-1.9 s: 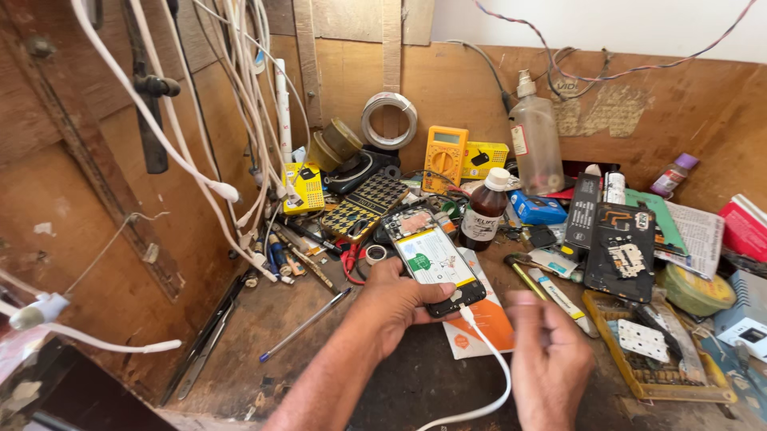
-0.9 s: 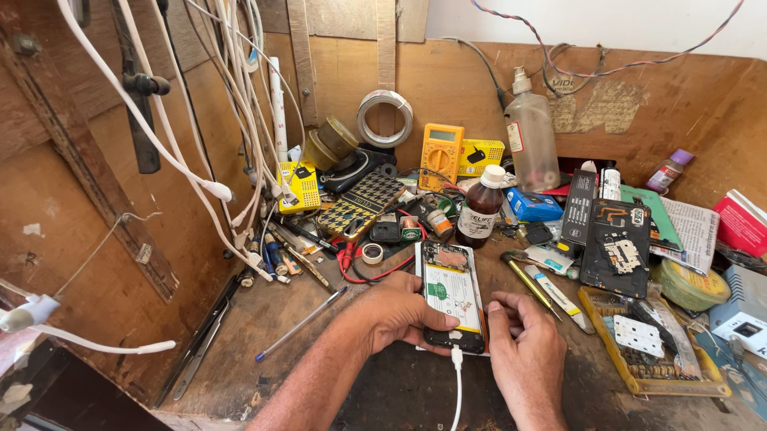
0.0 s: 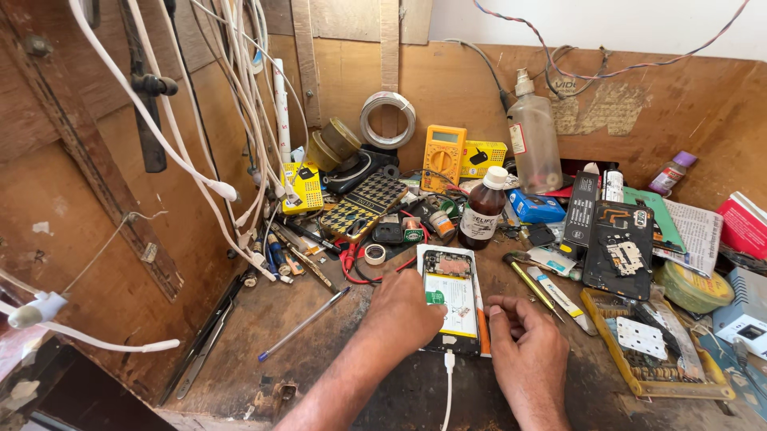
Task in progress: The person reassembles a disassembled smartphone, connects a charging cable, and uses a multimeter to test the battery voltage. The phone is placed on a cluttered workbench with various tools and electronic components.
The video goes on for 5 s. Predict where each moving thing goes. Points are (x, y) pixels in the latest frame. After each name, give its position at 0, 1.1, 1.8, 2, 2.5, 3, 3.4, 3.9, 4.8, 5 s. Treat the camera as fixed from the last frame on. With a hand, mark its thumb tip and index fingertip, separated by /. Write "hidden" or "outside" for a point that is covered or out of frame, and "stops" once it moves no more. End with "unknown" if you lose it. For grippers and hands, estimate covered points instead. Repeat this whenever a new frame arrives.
brown bottle with white cap: (483, 210) (485, 202) (508, 212) stops
orange houndstooth phone case: (363, 206) (363, 206) (346, 194) (328, 194) (314, 207) stops
black multimeter probe: hidden hidden hidden hidden hidden hidden hidden hidden (391, 185) (408, 183)
left hand: (440, 310)/(420, 299) (360, 224)/(342, 202) (350, 236)/(316, 200) (333, 239)/(296, 205) (355, 243)/(350, 225) (366, 210)/(355, 202) (409, 205)/(389, 203) (417, 211)/(406, 198) (389, 194)/(393, 204) (396, 195)/(406, 203)
right hand: (495, 310)/(495, 304) (463, 223)/(515, 189) (486, 230)/(531, 210) (486, 229)/(530, 211) (482, 231)/(528, 209) (482, 234)/(528, 213) (482, 235)/(527, 212) (481, 234)/(528, 210) (487, 226)/(553, 209) (491, 220)/(500, 223)

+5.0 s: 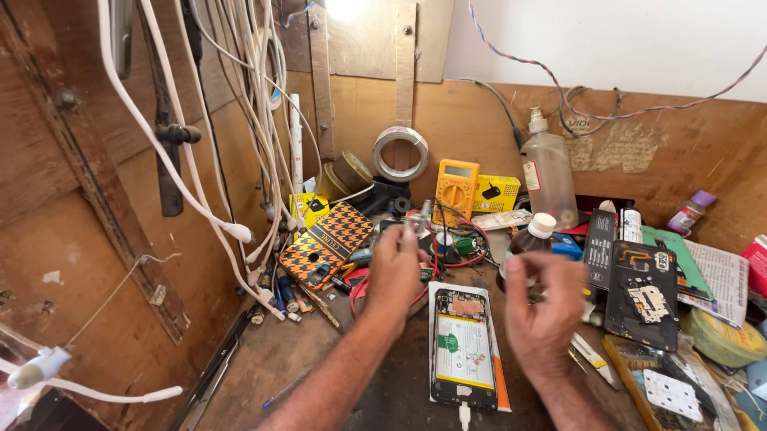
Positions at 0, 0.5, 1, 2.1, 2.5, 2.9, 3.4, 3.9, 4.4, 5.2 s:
red multimeter probe: (407, 227) (461, 256) (457, 255) (472, 251) stops
black multimeter probe: (424, 219) (481, 252) (473, 266) (481, 262) stops
left hand: (412, 231)/(422, 239) (466, 263)/(458, 265) (452, 239)/(451, 246) (470, 201)/(426, 191) (439, 195)/(439, 190) (442, 205)/(443, 200) (447, 204)/(446, 200) (447, 202)/(447, 198) (446, 192)/(442, 199) (433, 199)/(433, 195)
right hand: (511, 261)/(519, 264) (481, 262)/(464, 268) (457, 275)/(452, 266) (471, 264)/(486, 287) stops

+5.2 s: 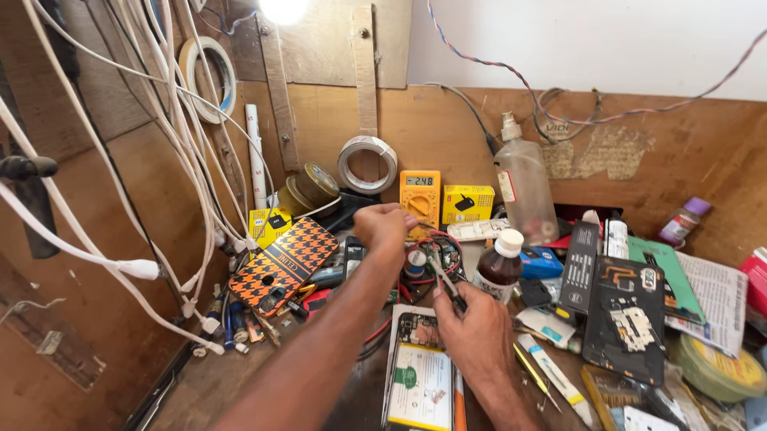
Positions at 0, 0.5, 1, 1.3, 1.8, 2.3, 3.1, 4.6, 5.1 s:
red multimeter probe: (440, 275) (444, 277) (382, 288) (380, 284) (376, 291) (378, 293) (383, 296) (379, 292) (378, 292)
black multimeter probe: (451, 289) (458, 291) (482, 302) (470, 315) (472, 299) (468, 303) (467, 306) (477, 299) (476, 299)
left hand: (403, 212)/(403, 207) (437, 278)/(443, 282) (374, 276)/(380, 277) (392, 297)/(386, 285) (390, 300)/(378, 284) (396, 305)/(384, 288) (400, 311)/(386, 294) (397, 309)/(382, 297) (397, 309)/(382, 300)
right hand: (438, 291)/(455, 309) (440, 298)/(438, 300) (491, 292)/(464, 305) (465, 308)/(451, 303) (458, 315)/(458, 299) (445, 318)/(451, 308) (446, 324)/(448, 315) (454, 319)/(460, 310) (451, 319)/(458, 311)

